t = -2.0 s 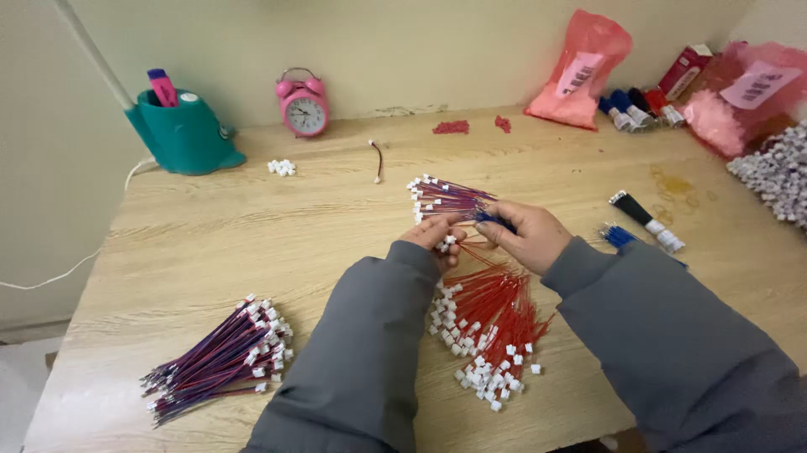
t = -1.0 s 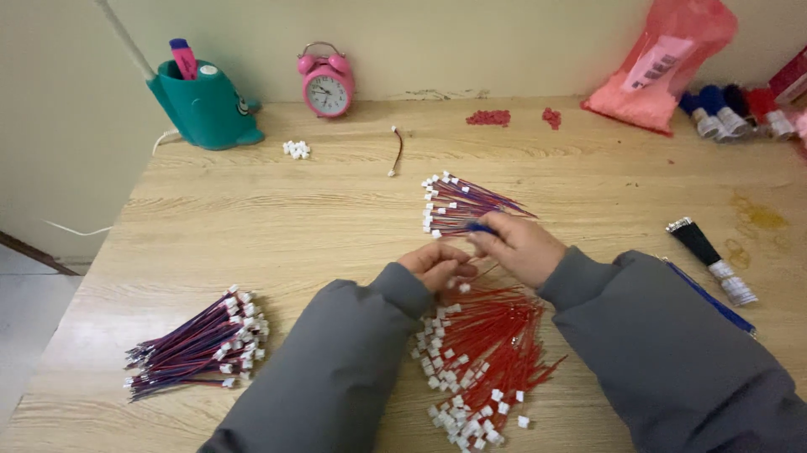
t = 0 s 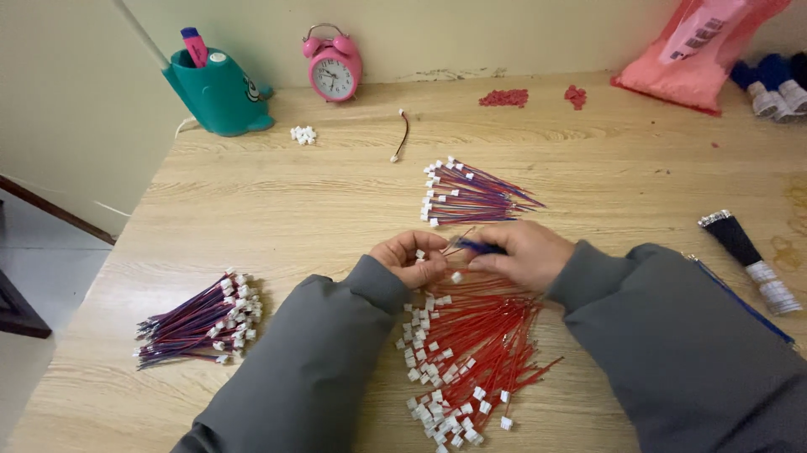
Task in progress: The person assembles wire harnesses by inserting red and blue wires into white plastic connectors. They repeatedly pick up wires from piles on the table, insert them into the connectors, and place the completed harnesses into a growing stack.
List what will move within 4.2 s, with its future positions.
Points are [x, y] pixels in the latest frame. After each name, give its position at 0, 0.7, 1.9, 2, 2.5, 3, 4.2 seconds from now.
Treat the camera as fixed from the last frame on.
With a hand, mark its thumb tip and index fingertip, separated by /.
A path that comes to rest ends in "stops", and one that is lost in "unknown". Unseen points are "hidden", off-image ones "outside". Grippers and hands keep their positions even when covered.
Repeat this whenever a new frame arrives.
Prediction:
bundle of blue wires: [482, 248] [491, 212] [457, 213] [456, 215] [471, 215] stops
red wire with white connector: [446, 250] [479, 226] hidden hidden hidden hidden hidden
red wire with white connector: hidden [477, 279] [464, 245] [464, 247] [447, 233] stops
left hand: [443, 266]/[440, 244] [458, 282]/[472, 268] [438, 229]/[439, 218] [439, 231]/[441, 219] [437, 230]/[438, 222] [437, 230]/[439, 219] [434, 234]/[432, 218]
right hand: [470, 268]/[469, 260] [478, 227]/[482, 224] [455, 216]/[456, 229] [453, 222]/[456, 235] [457, 226]/[462, 224] [451, 224]/[453, 219] [456, 230]/[460, 223]

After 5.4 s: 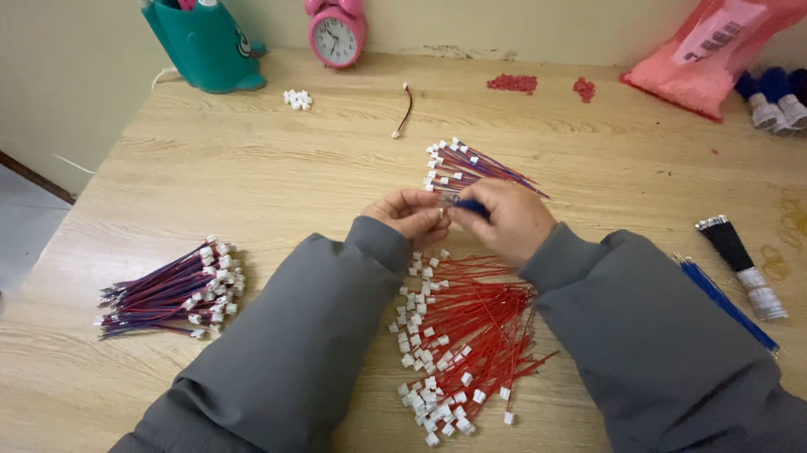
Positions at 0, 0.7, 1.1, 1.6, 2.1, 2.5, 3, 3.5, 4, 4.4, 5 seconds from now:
bundle of blue wires: [470, 206] [484, 179] [478, 195] [483, 201] [476, 203] [480, 202] [482, 202] [493, 193] [478, 205] [478, 202] [473, 207]
red wire with white connector: hidden [477, 260] [469, 243] [457, 218] [455, 218] [450, 215] stops
left hand: [440, 214]/[437, 201] [457, 257]/[461, 249] [465, 249]/[471, 244] [453, 223]/[454, 213] [454, 215]/[451, 207] [440, 211]/[441, 203] [436, 214]/[439, 198] [438, 216]/[444, 201] [436, 211]/[442, 203] [433, 208]/[441, 204] [448, 210]/[448, 203]
right hand: [456, 214]/[460, 204] [476, 189]/[479, 196] [470, 203]/[474, 210] [465, 217]/[466, 213] [453, 215]/[461, 214] [456, 210]/[465, 215] [458, 216]/[460, 211] [466, 199]/[472, 205] [461, 214]/[473, 219] [463, 210]/[473, 217] [455, 218]/[465, 213]

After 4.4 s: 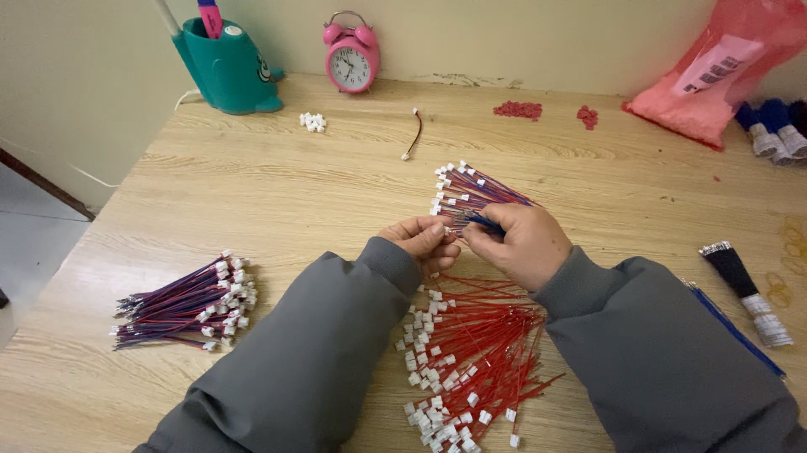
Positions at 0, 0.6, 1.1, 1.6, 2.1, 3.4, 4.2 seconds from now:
left hand: [441, 228]/[449, 225] [455, 231]/[455, 224] [345, 254]/[300, 211] [355, 265]/[315, 243] [317, 206]/[277, 164] [435, 240]/[423, 203] [458, 266]/[456, 258]

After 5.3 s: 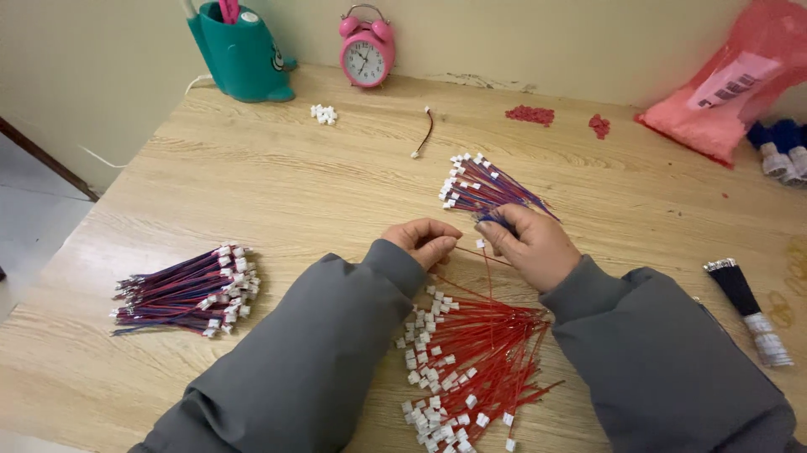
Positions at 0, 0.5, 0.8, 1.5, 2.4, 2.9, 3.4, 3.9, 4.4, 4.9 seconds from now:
bundle of blue wires: [497, 223] [482, 234] [492, 230] [488, 233] [487, 232] [486, 234] [486, 235] [486, 234] [483, 235] [528, 192]
red wire with white connector: [479, 255] [468, 249] [466, 241] [466, 240] [466, 241] [465, 241] [466, 242] [463, 240] [464, 240] [487, 244]
right hand: [485, 225]/[485, 235] [473, 240]/[477, 251] [473, 237]/[475, 239] [471, 241]/[474, 237] [473, 244]/[479, 243] [473, 242]/[479, 243] [472, 244]/[475, 244] [472, 240]/[473, 236] [466, 245]/[471, 241] [510, 195]/[513, 214]

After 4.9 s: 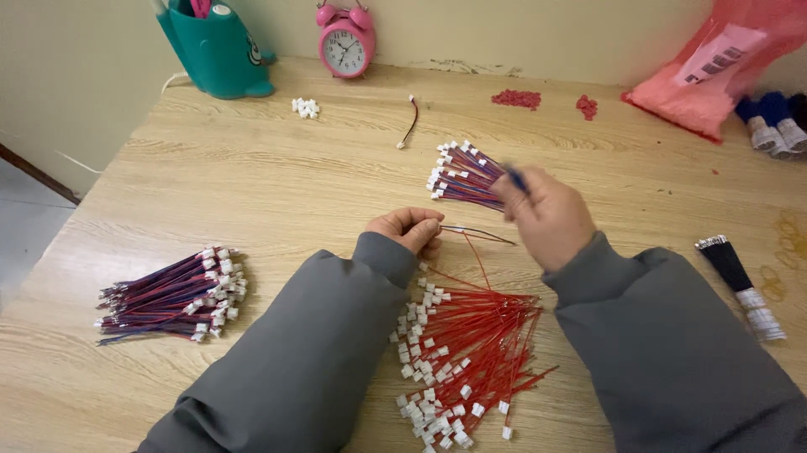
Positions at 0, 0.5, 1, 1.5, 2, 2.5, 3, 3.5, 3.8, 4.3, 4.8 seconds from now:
bundle of blue wires: [514, 177] [492, 223] [506, 216] [485, 213] [484, 224] [488, 218] [488, 219] [483, 221] [481, 223] [477, 223] [486, 216]
red wire with white connector: [477, 233] [451, 211] [469, 204] [456, 211] stops
red wire with white connector: [478, 262] [490, 238] [484, 222] [470, 233] [478, 257] [467, 243] [462, 232] [462, 231] [461, 231] [460, 230] [455, 222]
left hand: [436, 223]/[439, 219] [425, 202]/[426, 200] [454, 202]/[450, 188] [447, 228]/[449, 219] [455, 228]/[454, 224] [445, 228]/[443, 213] [447, 228]/[442, 212] [446, 227]/[442, 212] [447, 227]/[443, 214] [446, 228]/[441, 216] [442, 226]/[444, 207]
right hand: [496, 182]/[500, 201] [480, 242]/[498, 240] [489, 232]/[495, 229] [475, 222]/[481, 234] [463, 231]/[469, 235] [466, 227]/[472, 225] [470, 230]/[477, 228] [472, 228]/[481, 233] [470, 226]/[478, 231] [465, 231]/[473, 234] [477, 226]/[480, 218]

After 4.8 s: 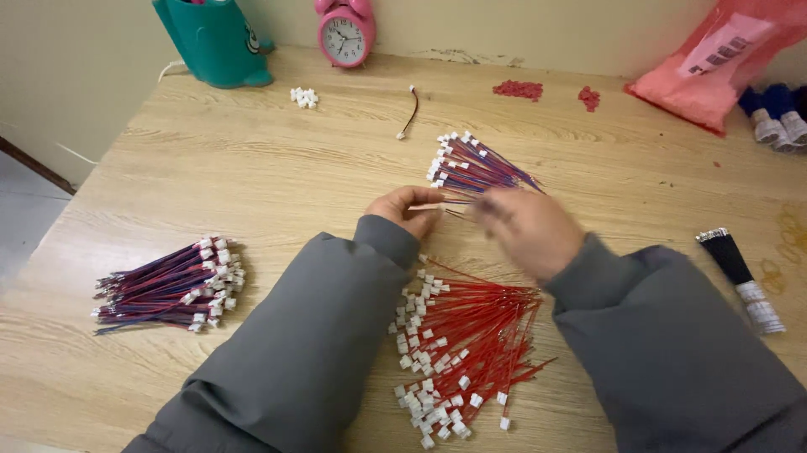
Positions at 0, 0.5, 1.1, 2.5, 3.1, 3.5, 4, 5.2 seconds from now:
bundle of blue wires: [485, 208] [464, 245] [473, 232] [480, 212] stops
red wire with white connector: [459, 272] [459, 272] [455, 247] [463, 235] [465, 237] [454, 222] stops
left hand: [440, 218]/[443, 200] [419, 252]/[436, 233] [433, 244]/[438, 230] [444, 218]/[445, 217] [443, 216]/[445, 216] [434, 211]/[440, 210] [435, 211]/[441, 210] [441, 210]/[443, 211]
right hand: [476, 218]/[479, 210] [460, 266]/[472, 258] [460, 248]/[467, 242] [461, 221]/[462, 219] [460, 218]/[461, 214] [462, 225]/[466, 220] stops

